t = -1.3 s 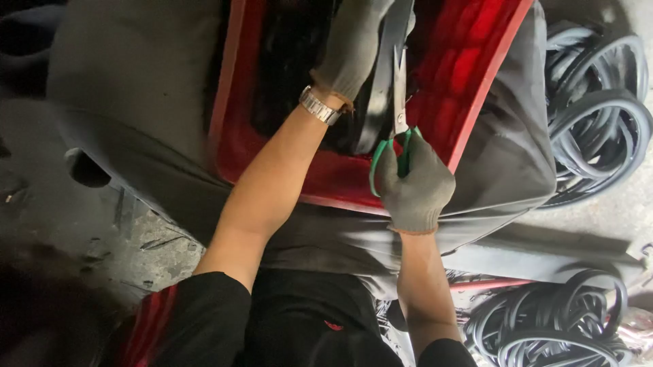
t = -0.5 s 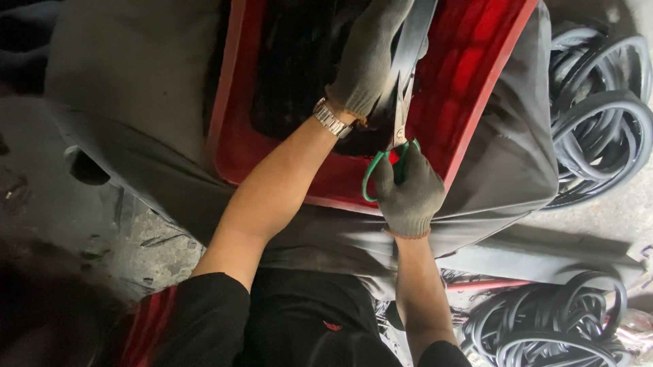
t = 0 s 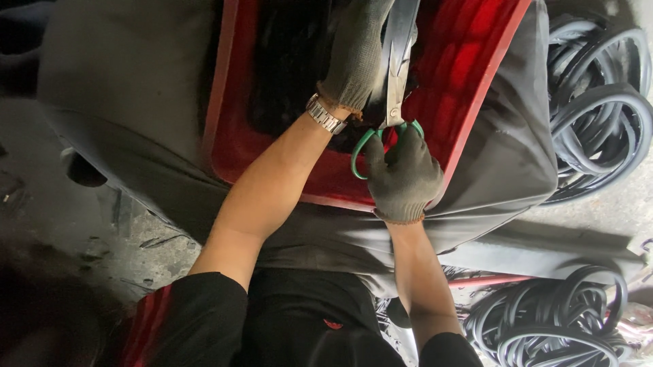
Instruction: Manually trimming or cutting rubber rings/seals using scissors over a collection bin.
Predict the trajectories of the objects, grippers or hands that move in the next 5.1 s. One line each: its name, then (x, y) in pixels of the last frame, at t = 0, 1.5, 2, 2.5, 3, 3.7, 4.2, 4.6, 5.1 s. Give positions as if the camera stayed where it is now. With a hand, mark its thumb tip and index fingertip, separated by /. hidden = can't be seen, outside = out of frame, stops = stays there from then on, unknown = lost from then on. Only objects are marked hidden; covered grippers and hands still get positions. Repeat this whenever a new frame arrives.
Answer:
green-handled scissors: (394, 112) (393, 127) (405, 111) (413, 100) (401, 119) (392, 109) (403, 127) (395, 121) (426, 121)
black rubber ring: (396, 46) (394, 47) (404, 45) (405, 46) (381, 51) (382, 47) (393, 54) (393, 51) (398, 56)
left hand: (389, 20)/(394, 2) (378, 39)/(377, 32) (407, 41)/(404, 14) (395, 6)/(416, 6) (359, 14)/(373, 26) (374, 37)/(371, 37) (375, 19)/(383, 9) (391, 19)/(401, 10) (383, 9)/outside
right hand: (369, 135)/(394, 135) (372, 151)/(396, 140) (380, 135)/(405, 131) (393, 124)/(415, 117) (388, 147)/(410, 131) (376, 129)/(395, 128) (386, 151)/(410, 137) (372, 146)/(399, 139) (413, 145)/(420, 128)

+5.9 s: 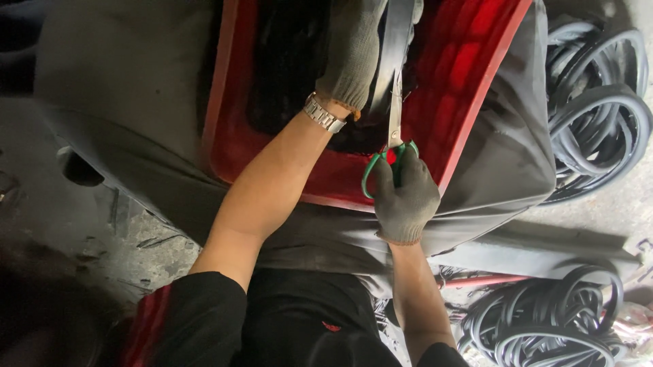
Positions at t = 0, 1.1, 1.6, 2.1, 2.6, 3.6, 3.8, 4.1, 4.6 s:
green-handled scissors: (395, 135) (401, 120) (459, 92) (402, 128) (405, 115) (394, 135) (397, 129) (400, 119) (398, 141)
black rubber ring: (393, 46) (401, 45) (421, 56) (397, 50) (405, 50) (388, 57) (390, 57) (391, 57) (397, 56)
left hand: (374, 14)/(386, 9) (391, 9)/(408, 16) (413, 17)/(438, 10) (383, 26)/outside (397, 25)/outside (371, 15)/outside (382, 24)/outside (389, 32)/(392, 12) (386, 46)/(388, 30)
right hand: (379, 159)/(398, 150) (381, 142)/(401, 140) (443, 115)/(453, 105) (385, 153)/(407, 142) (385, 141)/(406, 133) (377, 160)/(401, 149) (378, 156)/(403, 142) (378, 146)/(402, 136) (380, 167)/(404, 157)

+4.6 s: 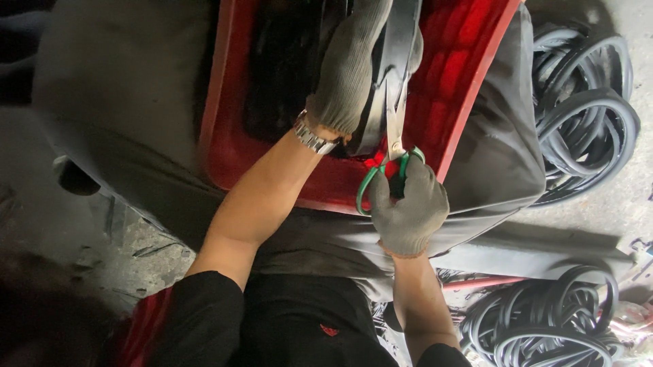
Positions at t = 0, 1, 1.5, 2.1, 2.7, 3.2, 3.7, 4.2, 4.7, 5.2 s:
green-handled scissors: (395, 146) (392, 115) (399, 108) (407, 99) (388, 123) (391, 130) (398, 118) (402, 107) (409, 100) (416, 108)
black rubber ring: (394, 61) (389, 47) (394, 46) (397, 52) (373, 56) (387, 53) (401, 51) (400, 52) (400, 56) (403, 62)
left hand: (382, 51)/(384, 36) (375, 23)/(392, 2) (397, 41)/(395, 9) (392, 30)/outside (355, 15)/(369, 16) (373, 5)/(397, 29) (390, 32)/(397, 42) (389, 24)/(408, 23) (396, 35)/(408, 15) (389, 21)/outside
right hand: (378, 171)/(401, 161) (372, 140)/(391, 137) (379, 134)/(395, 129) (390, 126)/(405, 124) (379, 150)/(392, 144) (372, 155)/(396, 142) (376, 143)/(399, 138) (383, 135)/(402, 132) (394, 127)/(407, 124) (405, 130)/(412, 130)

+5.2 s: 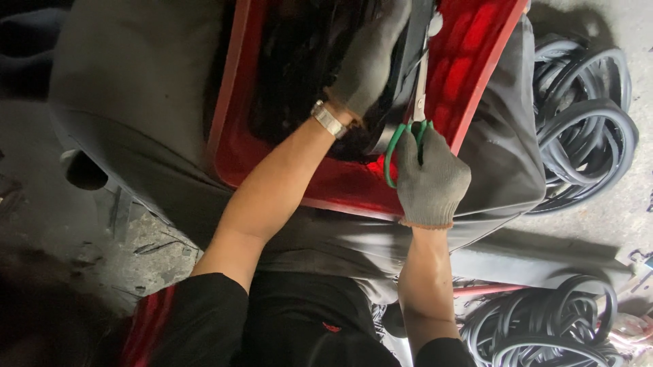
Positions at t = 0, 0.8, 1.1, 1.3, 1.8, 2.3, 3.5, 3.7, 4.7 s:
green-handled scissors: (419, 107) (407, 124) (401, 113) (400, 110) (399, 109) (401, 105) (402, 136) (395, 130) (405, 103)
black rubber ring: (406, 63) (422, 52) (412, 48) (407, 50) (403, 48) (403, 48) (399, 64) (401, 59) (401, 56)
left hand: (394, 22)/outside (419, 43)/(420, 12) (403, 36)/(408, 14) (398, 27)/(409, 8) (396, 25)/(407, 8) (401, 35)/(407, 19) (396, 33)/outside (394, 33)/(405, 10) (403, 42)/(402, 16)
right hand: (408, 129)/(414, 130) (385, 148)/(408, 136) (379, 133)/(401, 128) (378, 132)/(398, 127) (380, 132)/(395, 129) (383, 130)/(397, 125) (387, 158)/(407, 143) (375, 152)/(397, 143) (387, 128)/(400, 127)

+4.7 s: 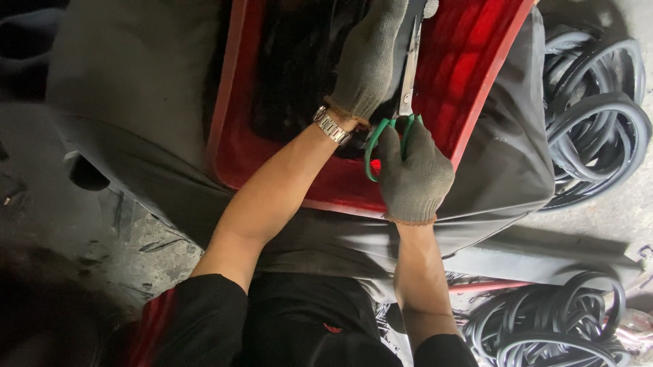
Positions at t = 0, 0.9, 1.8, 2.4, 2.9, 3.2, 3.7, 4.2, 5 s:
green-handled scissors: (406, 100) (446, 74) (430, 155) (411, 135) (403, 125) (406, 118) (414, 105) (415, 108) (405, 119)
black rubber ring: (403, 51) (426, 65) (429, 78) (408, 61) (407, 53) (411, 53) (409, 58) (402, 60) (420, 48)
left hand: (404, 36)/(404, 9) (417, 41)/(426, 20) (408, 36)/(443, 33) (395, 32)/(407, 4) (396, 21)/outside (400, 34)/(413, 16) (396, 29)/(418, 33) (398, 29)/(413, 20) (413, 23)/outside
right hand: (388, 126)/(401, 124) (436, 89)/(442, 88) (429, 171)/(416, 162) (395, 158)/(415, 145) (383, 148)/(405, 138) (384, 142)/(405, 138) (395, 129)/(408, 126) (402, 134)/(411, 133) (385, 143)/(408, 127)

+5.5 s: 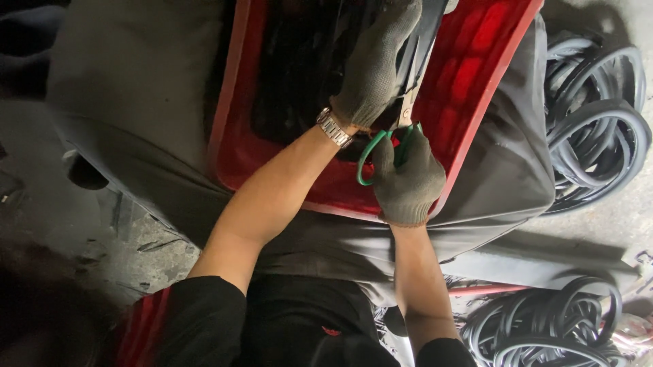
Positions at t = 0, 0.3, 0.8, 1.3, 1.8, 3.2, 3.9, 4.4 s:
green-handled scissors: (406, 113) (406, 107) (417, 89) (428, 74) (459, 98) (465, 137) (570, 274) (600, 300)
black rubber ring: (417, 51) (412, 50) (411, 51) (412, 52) (406, 50) (492, 85) (501, 201) (527, 178)
left hand: (403, 32)/(416, 3) (401, 37)/(413, 12) (399, 24)/(413, 3) (401, 29)/(413, 6) (398, 9)/(420, 30) (346, 34)/(350, 31) (343, 75)/(370, 62) (420, 116)/(408, 110)
right hand: (381, 134)/(402, 132) (384, 132)/(400, 132) (395, 121)/(405, 118) (412, 101)/(423, 96) (450, 120)/(461, 116) (431, 151)/(437, 138) (508, 283)/(536, 267) (549, 287)/(554, 269)

